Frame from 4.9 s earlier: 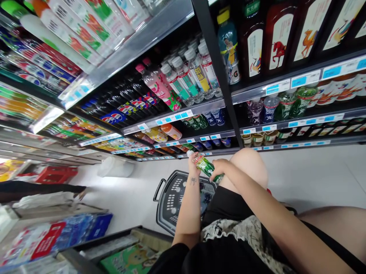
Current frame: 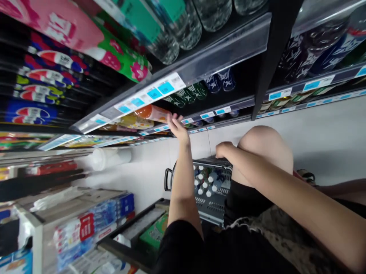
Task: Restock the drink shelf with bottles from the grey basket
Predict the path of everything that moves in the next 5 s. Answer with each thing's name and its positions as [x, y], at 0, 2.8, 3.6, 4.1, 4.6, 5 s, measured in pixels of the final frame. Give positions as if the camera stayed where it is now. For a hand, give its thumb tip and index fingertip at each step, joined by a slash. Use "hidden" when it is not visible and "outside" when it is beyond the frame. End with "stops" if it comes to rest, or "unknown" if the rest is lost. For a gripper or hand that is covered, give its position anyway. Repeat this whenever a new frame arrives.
blue-label bottle with white cap: hidden [215, 189] [223, 199] [222, 176] [221, 161] [230, 135]
right hand: [219, 159]/[220, 156] [229, 163]/[231, 160] [239, 167]/[241, 164] [237, 175]/[226, 153] [233, 168]/[233, 149] [234, 162]/[238, 139]

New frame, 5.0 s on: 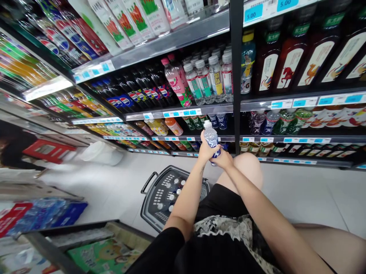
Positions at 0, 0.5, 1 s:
blue-label bottle with white cap: [212, 140] [208, 143] [207, 160]
left hand: [219, 147]/[204, 131] [215, 147]/[204, 142] [210, 156]/[209, 156]
right hand: [210, 159]/[216, 149] [210, 162]/[216, 154] [216, 171]/[218, 160]

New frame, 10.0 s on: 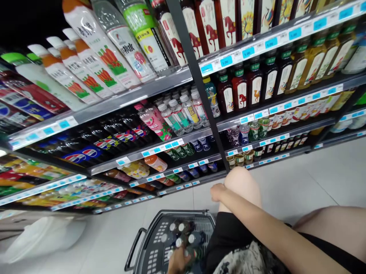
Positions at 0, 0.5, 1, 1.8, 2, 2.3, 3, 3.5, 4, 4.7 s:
green-label bottle with white cap: [189, 254] [197, 220] [193, 186] [196, 181] [197, 181] [196, 182] [184, 191] [197, 189] [190, 168] [171, 157]
left hand: [189, 255]/[188, 246] [188, 215]/[187, 214] [181, 185]/[182, 185] [186, 178]/[184, 189] [187, 178]/[184, 189] [187, 179]/[185, 188] [174, 187]/[171, 199] [188, 185]/[186, 194] [181, 167]/[176, 170] [171, 156]/[165, 158]
right hand: [214, 198]/[213, 195] [213, 204]/[207, 190] [207, 195]/[203, 179] [211, 186]/[209, 173] [212, 185]/[210, 173] [212, 186]/[209, 174] [200, 196]/[199, 181] [213, 194]/[209, 179] [206, 183]/[207, 167] [207, 185]/[206, 174]

